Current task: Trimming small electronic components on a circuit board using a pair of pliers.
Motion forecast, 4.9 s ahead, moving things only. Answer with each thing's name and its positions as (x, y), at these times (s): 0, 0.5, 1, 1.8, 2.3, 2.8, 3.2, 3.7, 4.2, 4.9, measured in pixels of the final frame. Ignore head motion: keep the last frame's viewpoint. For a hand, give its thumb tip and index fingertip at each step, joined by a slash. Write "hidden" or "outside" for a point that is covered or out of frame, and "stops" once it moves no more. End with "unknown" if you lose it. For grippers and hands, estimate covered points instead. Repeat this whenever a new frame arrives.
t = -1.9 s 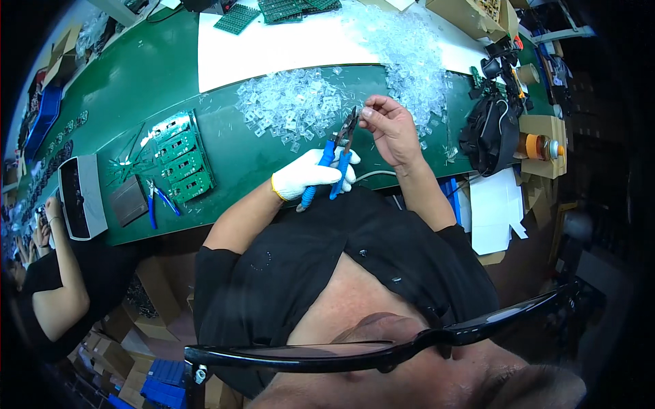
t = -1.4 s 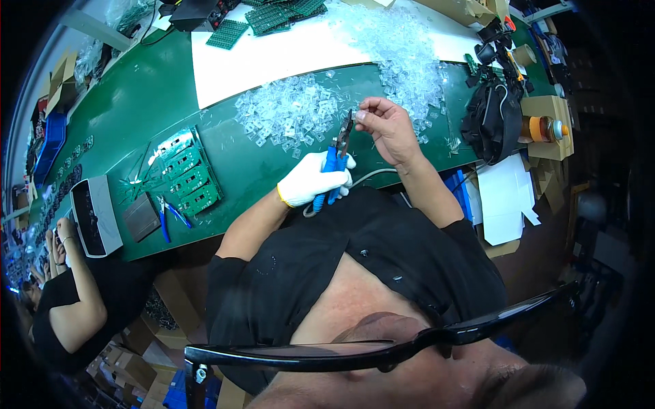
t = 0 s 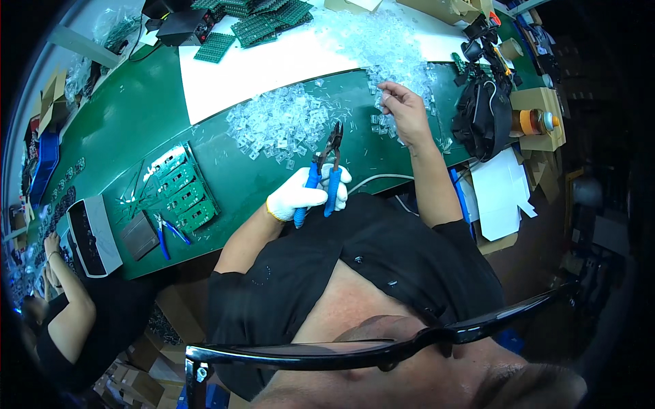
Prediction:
blue-handled cutting pliers: (326, 166) (327, 162) (328, 161) (319, 157) (313, 152) (322, 155) (327, 159) stops
small clear plastic piece: (381, 94) (345, 122) (342, 123) (343, 123) hidden hidden hidden hidden hidden hidden
small clear plastic piece: hidden hidden hidden hidden hidden (355, 108) (339, 117) (338, 114) hidden hidden
left hand: (322, 197)/(345, 175) (326, 183)/(347, 168) (332, 185)/(346, 168) (330, 176)/(337, 166) (317, 176)/(333, 159) (327, 178)/(341, 160) (335, 184)/(345, 164) (327, 186)/(337, 170) (322, 191)/(338, 170) (326, 188)/(340, 168)
right hand: (383, 95)/(377, 88) (351, 121)/(346, 112) (347, 123)/(346, 117) (345, 120)/(345, 117) (360, 94)/(355, 82) (359, 103)/(357, 99) (346, 114)/(343, 110) (340, 113)/(338, 108) (373, 91)/(364, 83) (357, 105)/(352, 99)

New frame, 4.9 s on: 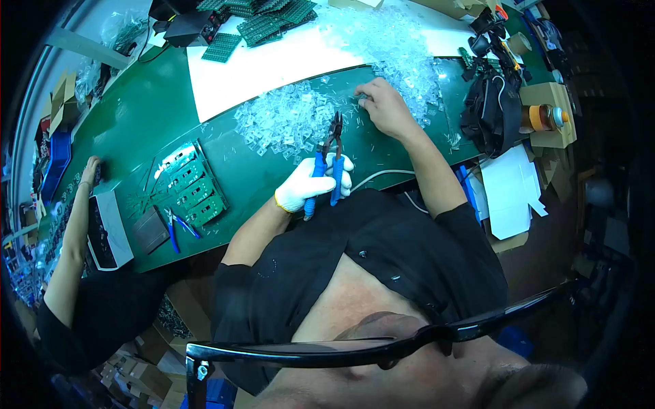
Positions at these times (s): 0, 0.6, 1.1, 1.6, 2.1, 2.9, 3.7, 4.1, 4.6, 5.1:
small clear plastic piece: (359, 96) (344, 116) (344, 109) hidden hidden hidden hidden hidden hidden hidden
small clear plastic piece: hidden hidden hidden (380, 97) (368, 104) (347, 117) (343, 115) (343, 115) (330, 112) hidden
left hand: (331, 183)/(347, 164) (337, 181)/(350, 162) (327, 174)/(340, 161) (324, 184)/(344, 164) (330, 183)/(346, 166) (336, 178)/(351, 164) (339, 177)/(349, 162) (339, 172)/(341, 165) (320, 178)/(338, 161) (325, 180)/(344, 164)
right hand: (364, 101)/(359, 95) (349, 115)/(345, 108) (344, 111)/(342, 103) (382, 100)/(376, 92) (372, 106)/(365, 96) (350, 119)/(346, 111) (348, 116)/(345, 109) (347, 116)/(346, 110) (340, 119)/(331, 105) (367, 114)/(366, 106)

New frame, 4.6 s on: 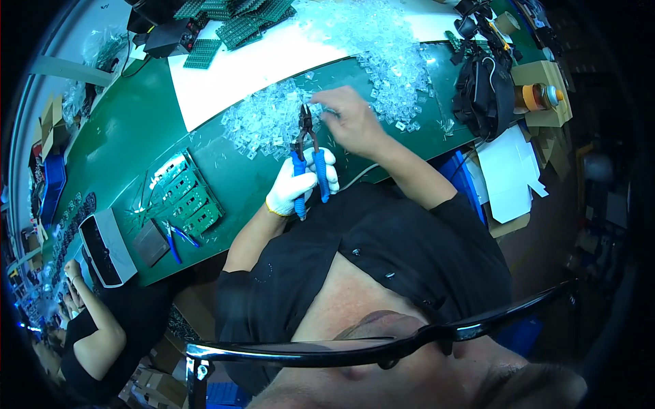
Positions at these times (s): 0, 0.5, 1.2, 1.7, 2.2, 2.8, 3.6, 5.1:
blue-handled cutting pliers: (308, 152) (313, 154) (314, 151) (324, 156) (322, 156) (322, 156) (306, 154) (312, 150)
small clear plastic piece: hidden (352, 103) (354, 101) (340, 110) (339, 110) (336, 111) hidden hidden
small clear plastic piece: hidden hidden hidden hidden hidden hidden (376, 104) (334, 107)
left hand: (311, 178)/(329, 158) (316, 179)/(335, 160) (316, 172)/(334, 157) (326, 178)/(343, 162) (331, 179)/(337, 168) (334, 178)/(337, 166) (305, 179)/(330, 159) (315, 173)/(331, 160)
right hand: (327, 115)/(316, 101) (355, 107)/(353, 98) (356, 104)/(351, 96) (345, 114)/(339, 101) (345, 115)/(339, 102) (343, 115)/(335, 103) (374, 109)/(367, 98) (337, 110)/(334, 84)

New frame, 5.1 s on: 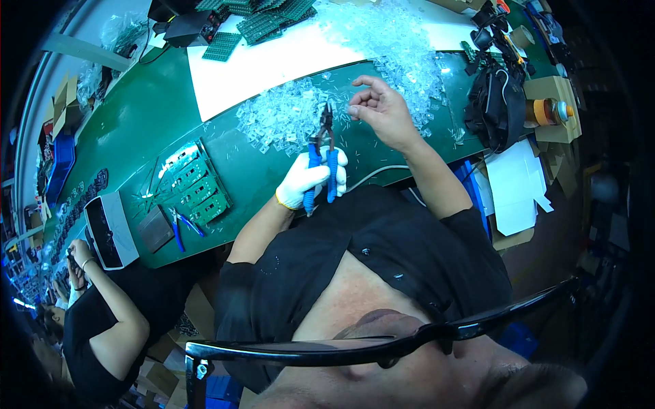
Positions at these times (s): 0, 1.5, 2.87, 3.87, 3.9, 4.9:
blue-handled cutting pliers: (323, 148) (328, 154) (334, 155) (313, 146) (313, 146) (335, 155)
small clear plastic piece: hidden (384, 102) (348, 114) hidden hidden hidden
left hand: (326, 170)/(342, 160) (324, 175)/(346, 162) (336, 175)/(352, 164) (311, 162)/(335, 148) (311, 162)/(335, 148) (337, 174)/(352, 163)
right hand: (350, 111)/(348, 86) (383, 101)/(380, 93) (352, 114)/(350, 103) (351, 107)/(348, 90) (358, 105)/(356, 88) (353, 117)/(351, 103)

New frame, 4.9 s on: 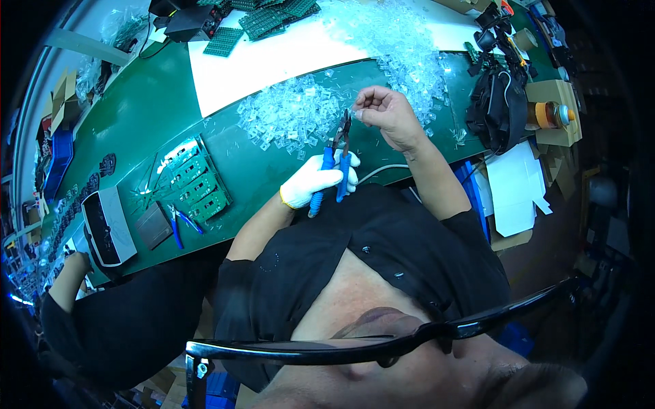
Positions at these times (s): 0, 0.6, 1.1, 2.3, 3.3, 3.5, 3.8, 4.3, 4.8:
small clear plastic piece: hidden hidden (390, 93) (355, 107) (354, 113) (355, 111) (336, 106) hidden hidden
right hand: (358, 115)/(356, 101) (361, 112)/(357, 93) (387, 96)/(383, 88) (359, 111)/(356, 88) (359, 115)/(354, 83) (359, 114)/(355, 82) (340, 113)/(334, 94) (393, 87)/(388, 76) (387, 88)/(383, 80)

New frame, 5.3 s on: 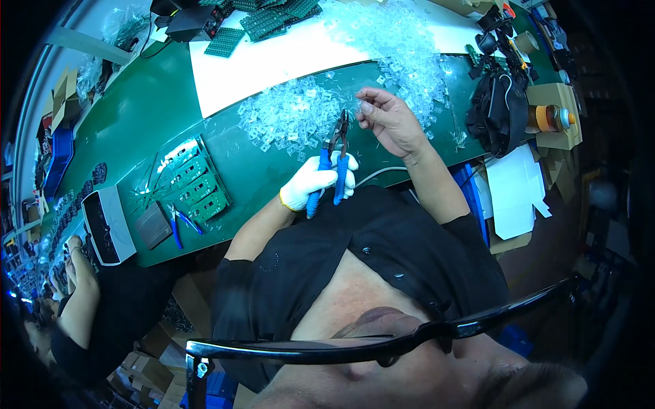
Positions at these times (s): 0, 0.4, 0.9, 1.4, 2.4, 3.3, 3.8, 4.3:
small clear plastic piece: (360, 105) (357, 106) (350, 115) hidden hidden hidden hidden hidden
small clear plastic piece: hidden hidden hidden hidden (370, 100) (355, 103) (352, 110) (347, 114)
right hand: (366, 105)/(356, 96) (365, 105)/(359, 98) (353, 119)/(352, 109) (343, 124)/(336, 106) (376, 99)/(373, 93) (359, 102)/(352, 94) (359, 107)/(350, 101) (347, 116)/(350, 109)

